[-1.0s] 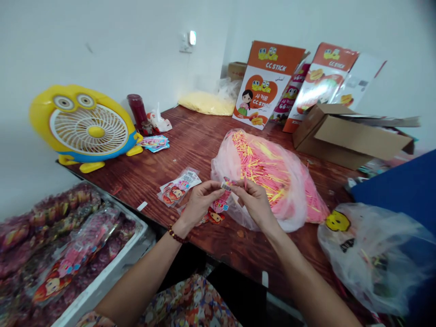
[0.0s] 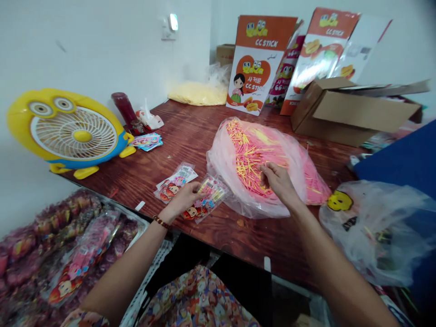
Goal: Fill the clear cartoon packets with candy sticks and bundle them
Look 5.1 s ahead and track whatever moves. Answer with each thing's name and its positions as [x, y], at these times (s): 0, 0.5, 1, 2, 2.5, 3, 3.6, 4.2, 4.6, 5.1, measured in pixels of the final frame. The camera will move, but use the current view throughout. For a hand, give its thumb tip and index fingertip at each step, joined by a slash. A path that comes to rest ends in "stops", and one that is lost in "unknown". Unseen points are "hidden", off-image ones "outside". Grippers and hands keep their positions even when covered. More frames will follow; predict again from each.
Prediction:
clear cartoon packet: [175, 184] [175, 184] [176, 183] [172, 184] [181, 183] [212, 210] [207, 215] [217, 208] [218, 205] [220, 200]
bunch of pink candy sticks: hidden hidden hidden [269, 163] [264, 173] [235, 178] [225, 185] [250, 174] [244, 177] [229, 189]
left hand: [207, 192]/[202, 193] [205, 191]/[203, 179] [182, 173]/[175, 170] [175, 166]/[175, 167] [191, 168]/[185, 167] [226, 193]/[220, 196] [222, 198]/[215, 203] [225, 200]/[220, 210] [226, 197]/[224, 204] [227, 192]/[228, 192]
right hand: [261, 166]/[262, 173] [273, 169]/[271, 169] [270, 168]/[268, 167] [267, 163]/[268, 167] [259, 169]/[262, 172] [233, 182]/[236, 186] [226, 192]/[227, 194] [251, 164]/[250, 165] [246, 167]/[244, 168] [233, 180]/[226, 167]

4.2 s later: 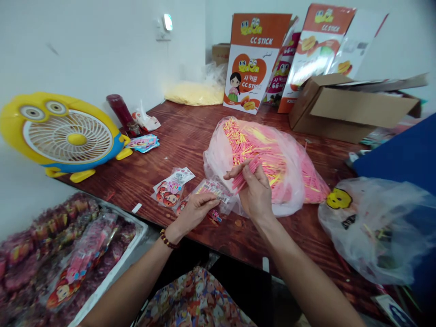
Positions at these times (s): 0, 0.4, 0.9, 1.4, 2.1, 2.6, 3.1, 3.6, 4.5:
clear cartoon packet: [213, 209] [213, 207] [216, 201] [212, 195] [207, 198] [205, 202] [198, 204] [207, 205] [207, 207]
bunch of pink candy sticks: [245, 174] [239, 177] [224, 189] [218, 190] [212, 191] [209, 195] [201, 197] [210, 199] [211, 201]
left hand: [221, 201]/[217, 211] [221, 198]/[220, 205] [223, 193]/[225, 192] [216, 185]/[219, 184] [218, 193]/[216, 192] [215, 201]/[213, 196] [207, 203]/[204, 198] [214, 205]/[214, 199] [215, 210]/[214, 207]
right hand: [245, 164]/[244, 165] [241, 167]/[239, 168] [228, 181]/[221, 168] [229, 184]/[230, 187] [221, 179]/[226, 181] [219, 182]/[222, 187] [235, 175]/[234, 179] [260, 170]/[258, 170] [227, 172]/[229, 156]

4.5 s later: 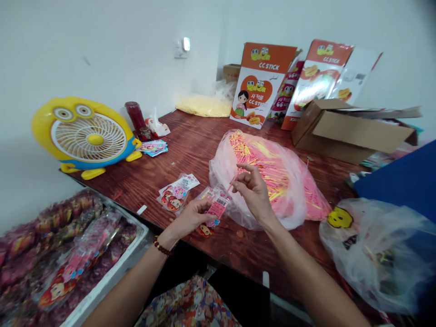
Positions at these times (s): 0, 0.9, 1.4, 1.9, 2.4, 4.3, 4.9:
clear cartoon packet: [213, 213] [215, 222] [209, 217] [202, 217] [204, 214] [221, 202] [221, 202]
bunch of pink candy sticks: [217, 209] [218, 213] [213, 210] [208, 209] [209, 208] [210, 201] [210, 201]
single pink candy stick: [233, 182] [228, 201] [220, 203] hidden hidden hidden hidden
left hand: [221, 218]/[220, 214] [222, 221]/[223, 215] [219, 219]/[217, 216] [213, 216]/[215, 211] [215, 213]/[216, 209] [183, 178]/[180, 178] [184, 179]/[179, 177]
right hand: [235, 182]/[238, 167] [234, 195]/[232, 200] [224, 200]/[222, 202] [218, 197]/[216, 197] [218, 198]/[215, 198] [275, 174]/[271, 173] [279, 171]/[276, 172]

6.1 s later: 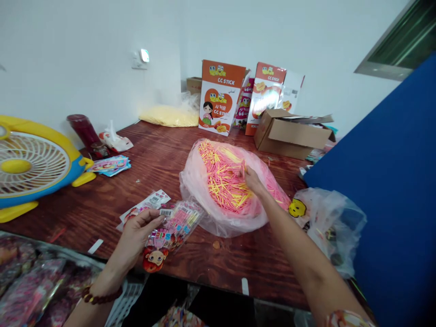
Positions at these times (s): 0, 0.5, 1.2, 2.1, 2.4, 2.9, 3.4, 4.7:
clear cartoon packet: [158, 243] [167, 245] [172, 248] [170, 249] [172, 247] [171, 247] [195, 219] [187, 244]
bunch of pink candy sticks: [243, 170] [238, 195] [231, 196] [232, 203] [231, 199] [234, 199] [229, 202] [230, 202]
left hand: [165, 218]/[163, 216] [172, 220]/[169, 219] [177, 222]/[174, 220] [175, 223]/[172, 222] [176, 223]/[173, 221] [176, 222]/[173, 222] [202, 202]/[199, 203] [190, 220]/[187, 219]
right hand: [240, 170]/[240, 175] [238, 191]/[238, 186] [227, 196]/[229, 198] [232, 207]/[230, 209] [231, 202]/[230, 203] [231, 202]/[229, 204] [226, 206]/[227, 207] [225, 204]/[227, 202]

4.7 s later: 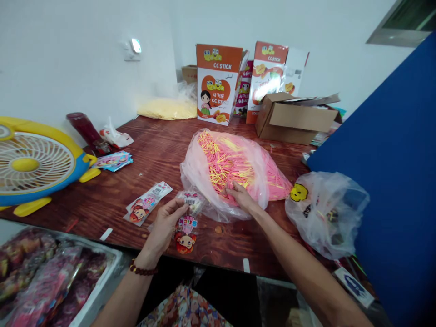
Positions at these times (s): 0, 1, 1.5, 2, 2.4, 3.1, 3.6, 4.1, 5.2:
clear cartoon packet: [187, 228] [194, 229] [181, 237] [181, 238] [183, 226] [175, 220] [172, 229] [171, 237] [173, 214]
bunch of pink candy sticks: [230, 189] [213, 191] [215, 184] [204, 194] [188, 216] [178, 214] [176, 220] [175, 226] [177, 208]
left hand: [190, 206]/[187, 206] [203, 207]/[200, 213] [193, 213]/[193, 223] [191, 213]/[195, 217] [189, 210]/[193, 210] [176, 208]/[181, 206] [181, 223]/[179, 221] [175, 235]/[175, 229] [154, 191]/[148, 190]
right hand: [225, 191]/[227, 190] [210, 194]/[212, 199] [210, 182]/[209, 182] [202, 188]/[200, 188] [193, 197]/[188, 181] [189, 204]/[193, 206] [182, 207]/[188, 205] [182, 221]/[185, 227] [189, 213]/[184, 205]

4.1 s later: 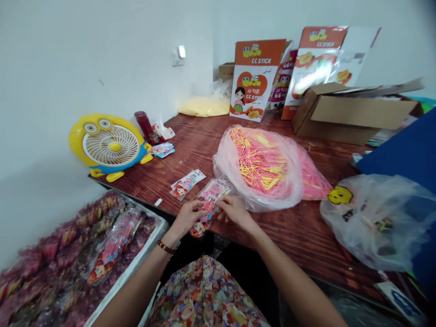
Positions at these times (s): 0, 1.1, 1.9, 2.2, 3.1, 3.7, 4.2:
clear cartoon packet: [206, 211] [208, 196] [211, 190] stops
clear cartoon packet: [185, 185] [187, 181] [185, 180] [184, 172] [221, 208] [243, 203] [241, 204]
bunch of pink candy sticks: [210, 203] [211, 192] [213, 188] stops
left hand: [210, 210]/[209, 207] [191, 176]/[186, 175] [188, 168]/[189, 168] [190, 161]/[188, 163] [236, 194]/[233, 201] [250, 195]/[247, 198] [248, 197]/[245, 200]
right hand: [216, 200]/[218, 206] [220, 196]/[216, 190] [275, 176]/[272, 176] [276, 171]/[272, 173] [244, 195]/[245, 203] [255, 188]/[255, 188] [252, 187]/[251, 188]

